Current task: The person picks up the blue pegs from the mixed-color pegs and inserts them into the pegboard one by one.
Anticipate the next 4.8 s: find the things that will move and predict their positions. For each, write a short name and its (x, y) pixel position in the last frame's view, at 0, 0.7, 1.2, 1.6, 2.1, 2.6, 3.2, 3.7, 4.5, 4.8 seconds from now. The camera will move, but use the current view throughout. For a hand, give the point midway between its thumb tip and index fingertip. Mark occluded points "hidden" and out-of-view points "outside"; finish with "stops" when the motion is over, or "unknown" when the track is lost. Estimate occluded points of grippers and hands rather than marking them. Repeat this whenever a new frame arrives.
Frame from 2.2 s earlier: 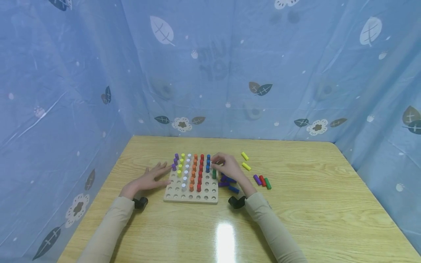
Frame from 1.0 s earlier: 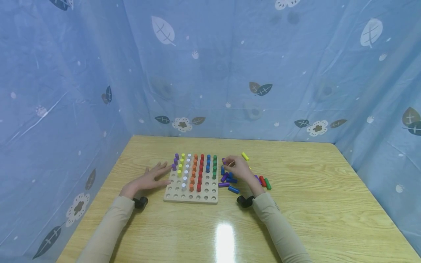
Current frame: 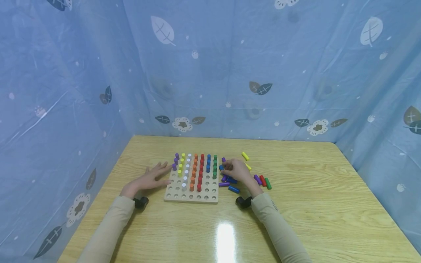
blue peg: (222, 168) (222, 167) (223, 163) (221, 161) (219, 159) (216, 160) (211, 163) (209, 167) (208, 171) (208, 171)
right hand: (223, 169) (224, 169) (225, 166) (223, 163) (219, 160) (216, 161) (211, 164) (210, 168) (208, 172) (207, 173)

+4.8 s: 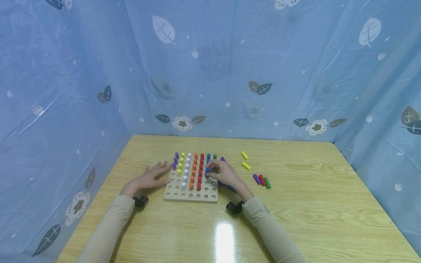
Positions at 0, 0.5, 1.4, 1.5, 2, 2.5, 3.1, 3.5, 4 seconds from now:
right hand: (207, 173) (207, 173) (211, 169) (212, 168) (219, 164) (226, 163) (230, 167) (231, 170) (231, 173)

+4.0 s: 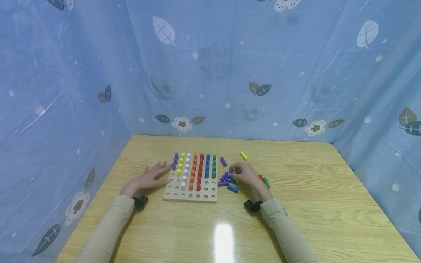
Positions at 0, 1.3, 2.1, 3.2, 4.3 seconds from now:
blue peg: (231, 171) (231, 170) (229, 165) (217, 169) (208, 175)
right hand: (230, 173) (231, 172) (229, 167) (216, 170) (207, 177)

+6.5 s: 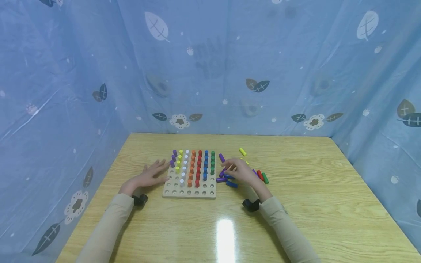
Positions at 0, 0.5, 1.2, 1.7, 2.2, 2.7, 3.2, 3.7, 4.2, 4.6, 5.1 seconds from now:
blue peg: (230, 177) (228, 177) (228, 175) (227, 169) (222, 169) (214, 173) (209, 177) (206, 181) (205, 183) stops
right hand: (224, 170) (228, 174) (229, 175) (227, 170) (222, 171) (214, 176) (210, 180) (206, 184) (205, 184) (210, 180) (218, 177)

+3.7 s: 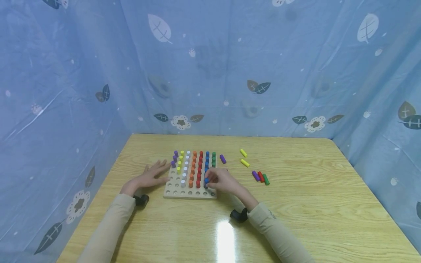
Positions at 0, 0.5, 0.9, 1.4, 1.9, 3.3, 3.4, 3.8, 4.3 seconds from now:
blue peg: (232, 185) (232, 185) (232, 185) (232, 185) (232, 185) (231, 184) (231, 183) (230, 180) (225, 178)
right hand: (207, 184) (206, 185) (211, 181) (218, 177) (223, 180) (231, 186) (231, 186) (230, 181) (226, 180)

